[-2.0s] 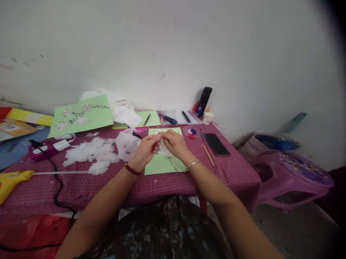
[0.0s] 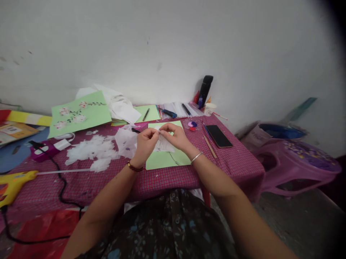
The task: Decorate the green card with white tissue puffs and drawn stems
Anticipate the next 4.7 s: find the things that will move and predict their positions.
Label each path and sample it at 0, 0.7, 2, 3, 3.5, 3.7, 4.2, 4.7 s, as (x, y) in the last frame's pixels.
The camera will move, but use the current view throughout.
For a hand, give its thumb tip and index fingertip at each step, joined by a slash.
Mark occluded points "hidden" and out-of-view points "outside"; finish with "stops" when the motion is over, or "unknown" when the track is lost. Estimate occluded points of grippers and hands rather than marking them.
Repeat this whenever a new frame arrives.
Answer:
white tissue sheet with purple stains: (163, 142) (163, 132) (164, 128) (160, 129) (163, 129) (163, 128) (162, 121) (158, 125)
left hand: (159, 134)/(160, 137) (159, 136)/(160, 138) (157, 131)/(160, 132) (150, 127)/(153, 132) (148, 127)/(150, 130) (146, 125)/(146, 128) (137, 122)/(134, 125) (131, 123)/(131, 122)
right hand: (161, 132)/(160, 133) (171, 121)/(174, 125) (177, 118)/(178, 121) (168, 127)/(169, 126) (177, 129)/(176, 126) (177, 127)/(178, 124) (181, 114)/(182, 119) (184, 114)/(183, 118)

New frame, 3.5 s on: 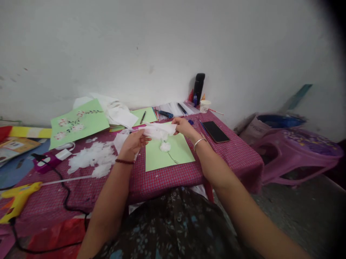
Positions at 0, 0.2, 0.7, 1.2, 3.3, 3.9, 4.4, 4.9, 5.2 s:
white tissue sheet with purple stains: (160, 130) (160, 129) (158, 123) (155, 126) hidden (135, 132) (127, 114) (148, 119) (152, 128)
blue and black utility knife: (165, 114) (165, 114) (165, 114) (165, 114) (165, 114) (161, 113) (161, 103) (167, 106) (169, 113)
left hand: (145, 129)/(147, 132) (142, 128)/(143, 131) (133, 125)/(130, 129) (128, 128)/(127, 126) unknown
right hand: (174, 129)/(172, 125) (173, 127)/(174, 124) (176, 114)/(177, 118) (178, 113)/(178, 117) (133, 127)/(132, 124) (162, 116)/(164, 113) (156, 107)/(160, 109) (153, 115)/(158, 115) (157, 122)/(163, 121)

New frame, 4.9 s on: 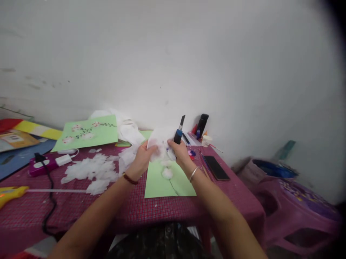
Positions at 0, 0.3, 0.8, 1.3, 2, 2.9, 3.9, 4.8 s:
white tissue sheet with purple stains: (162, 143) (162, 151) (161, 155) (161, 154) (163, 167) (153, 157) (157, 157) (158, 159)
blue and black utility knife: (178, 135) (178, 141) (180, 144) (182, 145) (173, 150) (177, 146) (181, 145) (187, 149)
left hand: (159, 145)/(158, 141) (156, 147)/(156, 148) (155, 150)/(155, 146) (153, 148)/(153, 148) (159, 160)/(158, 159) (151, 147)/(156, 146) (153, 151)/(151, 147) (145, 151)/(145, 151)
right hand: (167, 140)/(170, 141) (168, 147)/(172, 147) (170, 150)/(173, 149) (172, 150)/(176, 149) (164, 159)/(167, 158) (165, 153)/(169, 152) (170, 152)/(174, 151) (176, 153)/(179, 151)

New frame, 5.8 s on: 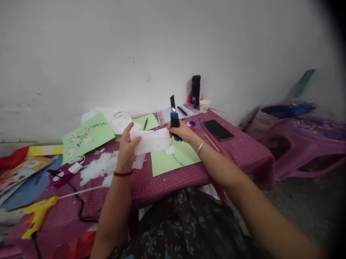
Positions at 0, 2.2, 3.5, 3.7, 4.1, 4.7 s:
white tissue sheet with purple stains: (151, 140) (141, 178) (172, 169) (172, 167) (172, 166) (173, 170)
blue and black utility knife: (175, 119) (201, 156) (189, 155) (189, 155) (187, 155) (189, 159)
left hand: (142, 137)/(132, 123) (160, 150)/(164, 143) (169, 172)/(166, 164) (171, 172)/(168, 173) (171, 170)/(170, 174) (179, 180)/(178, 162)
right hand: (168, 130)/(169, 128) (203, 165)/(201, 161) (195, 157)/(191, 153) (195, 157)/(190, 153) (194, 154)/(188, 151) (195, 158)/(189, 156)

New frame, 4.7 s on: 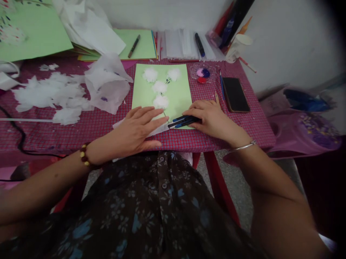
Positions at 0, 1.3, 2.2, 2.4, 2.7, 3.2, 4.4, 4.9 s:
white tissue sheet with purple stains: (156, 129) (154, 130) (154, 129) (153, 129) (149, 130) (148, 129) (153, 122) (159, 128)
blue and black utility knife: (182, 122) (192, 130) (180, 124) (181, 123) (182, 124) (180, 125) (193, 119) (201, 117)
left hand: (161, 143)/(167, 121) (156, 147)/(164, 123) (157, 149)/(164, 120) (155, 145)/(163, 117) (145, 131)/(152, 126) (146, 129)/(160, 123) (172, 112)/(173, 117) (175, 126)/(177, 112)
right hand: (190, 122)/(182, 117) (199, 136)/(192, 125) (186, 127)/(179, 119) (186, 128)/(181, 119) (188, 128)/(182, 120) (185, 129)/(178, 121) (199, 124)/(193, 116) (206, 121)/(199, 113)

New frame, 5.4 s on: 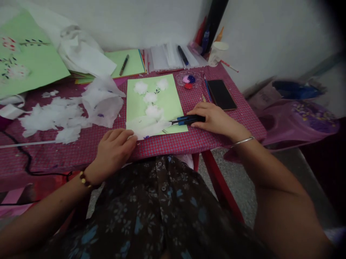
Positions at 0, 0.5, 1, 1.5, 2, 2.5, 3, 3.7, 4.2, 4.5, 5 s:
white tissue sheet with purple stains: (147, 127) (145, 134) (141, 141) (143, 137) (141, 134) (143, 140) (153, 135) stops
blue and black utility knife: (186, 119) (183, 123) (181, 123) (185, 124) (184, 125) (184, 125) (186, 122) (180, 128) (180, 130) (182, 134) (185, 134)
left hand: (133, 146)/(139, 142) (142, 130)/(145, 126) (154, 131)/(153, 134) (148, 122)/(150, 116) (135, 119)/(135, 118) (153, 132)/(150, 134) (152, 135)/(150, 139) (150, 128)/(150, 129) (154, 148)/(162, 131) (155, 148)/(162, 130) (155, 150)/(162, 127)
right hand: (192, 124)/(186, 117) (189, 126)/(182, 120) (187, 126)/(181, 119) (191, 127)/(185, 121) (191, 127)/(185, 122) (191, 127)/(185, 122) (193, 126)/(187, 120) (186, 129)/(181, 125) (186, 133)/(180, 127) (189, 138)/(182, 130) (191, 139)/(184, 130)

